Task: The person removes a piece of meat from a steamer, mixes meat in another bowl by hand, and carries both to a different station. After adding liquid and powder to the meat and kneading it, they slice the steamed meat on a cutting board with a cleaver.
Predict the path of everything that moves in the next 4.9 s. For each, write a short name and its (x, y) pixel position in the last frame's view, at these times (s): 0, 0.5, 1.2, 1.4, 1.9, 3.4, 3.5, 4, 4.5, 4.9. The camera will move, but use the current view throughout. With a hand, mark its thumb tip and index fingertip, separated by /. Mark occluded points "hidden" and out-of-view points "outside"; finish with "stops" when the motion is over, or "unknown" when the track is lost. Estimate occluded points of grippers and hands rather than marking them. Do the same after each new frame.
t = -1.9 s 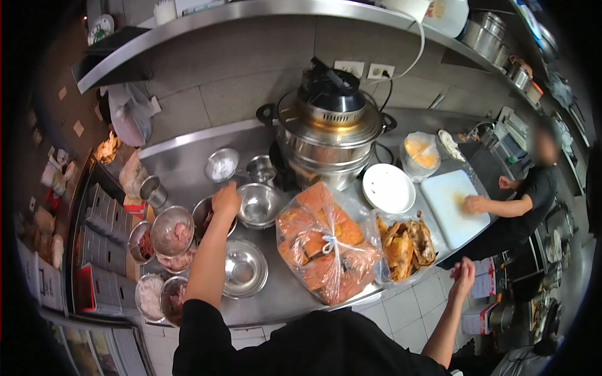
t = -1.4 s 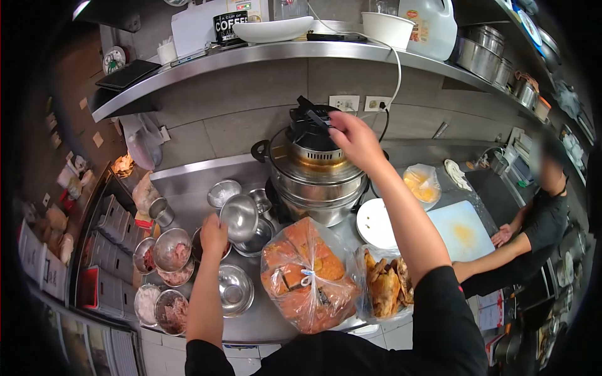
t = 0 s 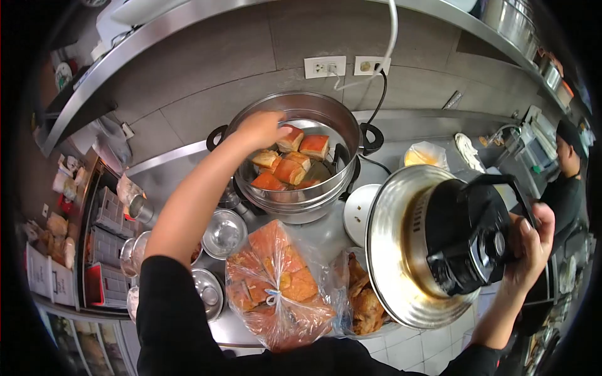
steel cooker lid with black top and handle: (444, 243) (464, 277) (449, 221) (388, 194) (313, 141) (284, 130) (285, 127) (282, 134) stops
steamed pork belly block: (290, 139) (292, 137) (205, 181) (169, 256) (147, 309) (157, 324) (157, 324) (158, 329) (159, 336) (141, 326)
small steel bowl: (224, 234) (224, 234) (224, 234) (224, 234) (224, 234) (224, 234) (224, 234) (224, 234) (229, 229) (192, 215)
left hand: (289, 128)/(282, 117) (303, 142)/(300, 128) (204, 186)/(197, 144) (166, 262)/(150, 226) (143, 313)/(128, 287) (157, 328)/(138, 306) (157, 329)/(139, 307) (157, 333)/(141, 313) (161, 340)/(145, 321) (141, 330)/(124, 310)
right hand: (527, 220)/(535, 203) (533, 275)/(539, 266) (533, 195)/(538, 177) (465, 129)/(466, 110) (290, 63)/(296, 54) (270, 61)/(275, 54) (271, 63)/(277, 56) (193, 183)/(188, 164) (238, 220)/(243, 214) (199, 215)/(198, 214)

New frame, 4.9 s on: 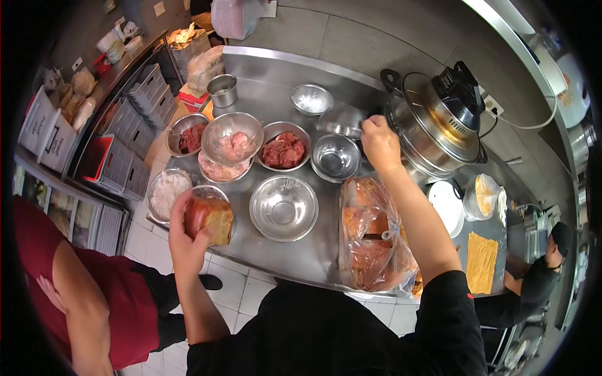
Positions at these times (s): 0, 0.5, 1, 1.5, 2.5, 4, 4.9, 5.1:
steamed pork belly block: (210, 221) (316, 213) (297, 279) (319, 254) stops
small steel bowl: (342, 122) (306, 230) (304, 310) (213, 261) stops
steel mixing bowl with raw pork pieces: (232, 139) (232, 139) (232, 139) (232, 139) (145, 144) (156, 162) (169, 153) (156, 157)
handful of raw pork pieces: hidden hidden hidden hidden (223, 154) (224, 152) (175, 153) (163, 156)
left hand: (209, 227)/(190, 190) (267, 209)/(248, 166) (230, 294)/(232, 295) (203, 220)/(205, 216) (127, 158)/(132, 161) (141, 170)/(141, 178) (153, 165)/(157, 167) (140, 169)/(142, 174)
right hand: (367, 127)/(367, 126) (347, 218)/(344, 209) (315, 287)/(313, 288) (300, 308)/(296, 308) (201, 155)/(202, 146) (224, 150)/(221, 143) (216, 146)/(211, 135) (217, 159)/(212, 152)

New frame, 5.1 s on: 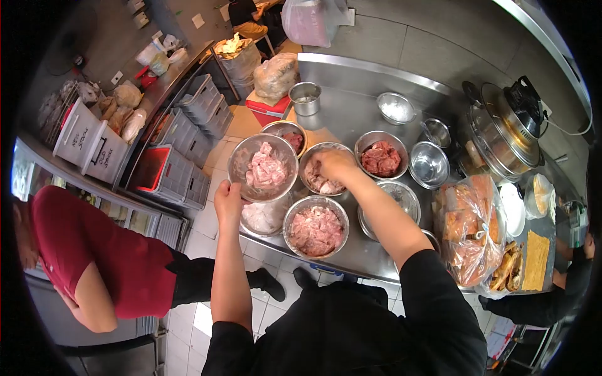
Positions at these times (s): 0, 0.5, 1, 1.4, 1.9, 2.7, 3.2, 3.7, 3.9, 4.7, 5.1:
steamed pork belly block: (423, 256) (423, 256) (423, 256) (423, 256) (423, 256) (423, 256) (423, 256) (423, 256) (405, 264) (318, 290) (253, 320)
small steel bowl: (431, 241) (431, 241) (431, 241) (431, 241) (431, 241) (431, 241) (431, 241) (431, 241) (411, 254) (315, 300) (246, 332)
steel mixing bowl with raw pork pieces: (263, 167) (281, 172) (292, 171) (334, 198) (301, 187) (303, 191) (289, 196) (348, 224) (448, 264) (380, 296) (305, 304)
handful of raw pork pieces: (266, 166) (282, 173) (294, 174) (329, 203) (302, 194) (304, 199) (293, 199) (353, 225) (445, 262) (378, 293) (304, 303)
left hand: (237, 181)/(240, 186) (251, 182)/(251, 190) (257, 178)/(256, 186) (302, 185)/(293, 188) (264, 181)/(268, 182) (271, 185)/(270, 191) (256, 190)/(250, 199) (302, 212)/(303, 222) (387, 270)/(384, 267) (294, 303)/(295, 300) (245, 335)/(247, 332)
right hand: (324, 169)/(316, 162) (298, 162)/(294, 159) (334, 145)/(335, 135) (354, 190)/(349, 179) (325, 153)/(333, 147) (295, 163)/(299, 161) (347, 165)/(351, 158) (389, 222)/(395, 221) (475, 281)/(472, 278) (408, 301)/(410, 309) (333, 298)/(344, 304)

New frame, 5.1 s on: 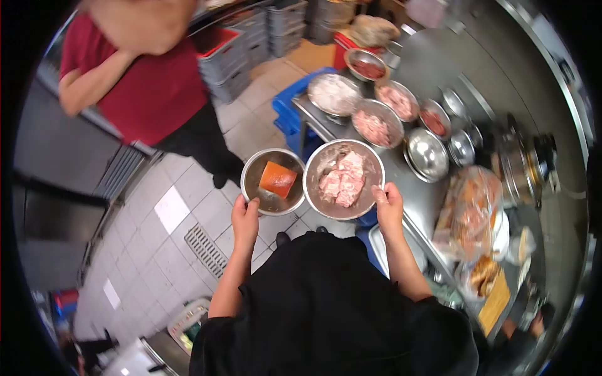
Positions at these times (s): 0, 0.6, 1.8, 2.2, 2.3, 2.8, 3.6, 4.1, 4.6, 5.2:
steamed pork belly block: (277, 180) (223, 209) (128, 321) (113, 314) (107, 313) (69, 287) (59, 292) (71, 321) (91, 364) hidden
small steel bowl: (274, 181) (223, 212) (128, 322) (113, 314) (106, 314) (69, 287) (59, 292) (70, 321) (89, 363) hidden
steel mixing bowl with raw pork pieces: (344, 180) (300, 181) (110, 264) (93, 288) (91, 285) (74, 261) (59, 276) (66, 303) (73, 340) hidden
handful of raw pork pieces: (342, 180) (303, 185) (113, 263) (96, 288) (94, 285) (76, 261) (60, 275) (66, 302) (74, 340) hidden
left hand: (256, 195)/(259, 193) (224, 234)/(224, 229) (131, 328)/(132, 329) (115, 319)/(116, 320) (110, 319)/(111, 320) (72, 295)/(73, 295) (62, 295)/(62, 295) (68, 319)/(69, 319) (83, 359)/(85, 360) unknown
right hand: (374, 184)/(380, 196) (326, 177)/(333, 182) (109, 248)/(111, 248) (91, 274)/(92, 273) (89, 273)/(90, 272) (75, 253)/(75, 253) (58, 269)/(59, 269) (65, 297)/(65, 298) (71, 335)/(71, 335) unknown

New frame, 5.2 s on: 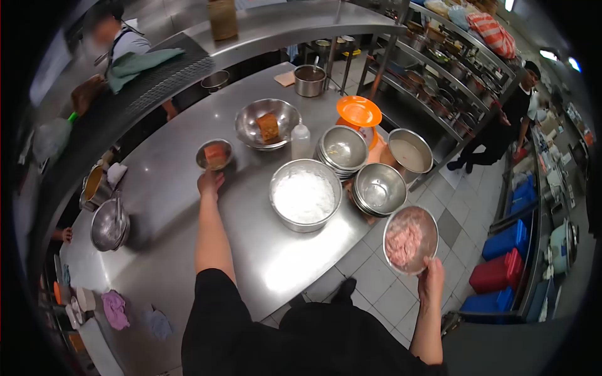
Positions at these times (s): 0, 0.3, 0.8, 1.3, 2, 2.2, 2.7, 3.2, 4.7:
steamed pork belly block: (215, 155) (219, 124) stops
small steel bowl: (214, 155) (220, 124) stops
steel mixing bowl with raw pork pieces: (410, 240) (399, 134) (369, 107) (369, 107) (370, 116) (364, 121) (331, 120) (357, 118) (238, 216)
handful of raw pork pieces: (404, 243) (397, 140) (369, 112) (368, 112) (373, 120) (369, 124) (335, 124) (357, 124) (233, 221)
translucent squeeze bottle: (300, 142) (300, 142) (300, 142) (307, 137) (336, 111) (327, 106) (291, 110) (302, 142) (296, 144)
left hand: (208, 163)/(213, 167) (230, 171)/(235, 173) (303, 150)/(289, 138) (318, 141)/(306, 125) (350, 116)/(341, 96) (349, 114)/(353, 98) (316, 117)/(320, 98) (312, 138)/(299, 122) (215, 226)/(211, 215)
right hand: (427, 257)/(425, 256) (420, 147)/(415, 146) (388, 108)/(385, 113) (399, 109)/(395, 118) (390, 110)/(391, 113) (384, 108)/(386, 111) (353, 99)/(355, 101) (379, 108)/(384, 114) (245, 229)/(221, 207)

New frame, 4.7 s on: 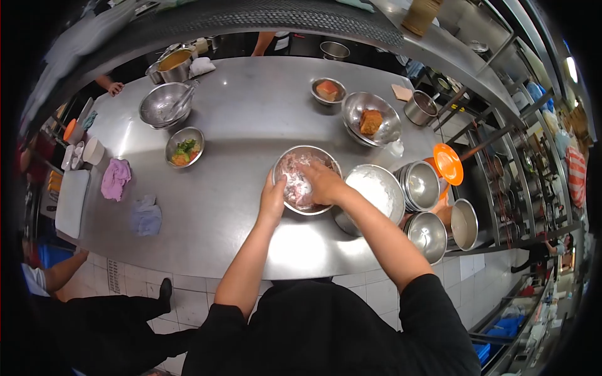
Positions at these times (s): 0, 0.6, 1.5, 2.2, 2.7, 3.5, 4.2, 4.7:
steel mixing bowl with raw pork pieces: (307, 180) (276, 177) (276, 177) (270, 177) (283, 125) (296, 97) stops
handful of raw pork pieces: (299, 180) (276, 179) (277, 179) (265, 176) (281, 128) (298, 100) stops
large steel bowl with browned pork block: (371, 118) (371, 118) (371, 118) (371, 118) (371, 118) (371, 120) (370, 92) (328, 133)
left hand: (283, 174)/(283, 162) (255, 172)/(248, 166) (248, 167)/(247, 160) (237, 167)/(242, 163) (262, 115)/(266, 121) (359, 119)/(353, 124) (353, 98)/(352, 99) (299, 157)/(297, 155)
right hand: (307, 195)/(299, 161) (279, 187)/(278, 165) (278, 181)/(268, 155) (260, 183)/(258, 158) (304, 162)/(311, 138) (450, 222)/(449, 220) (445, 217)/(444, 217) (445, 210)/(443, 209)

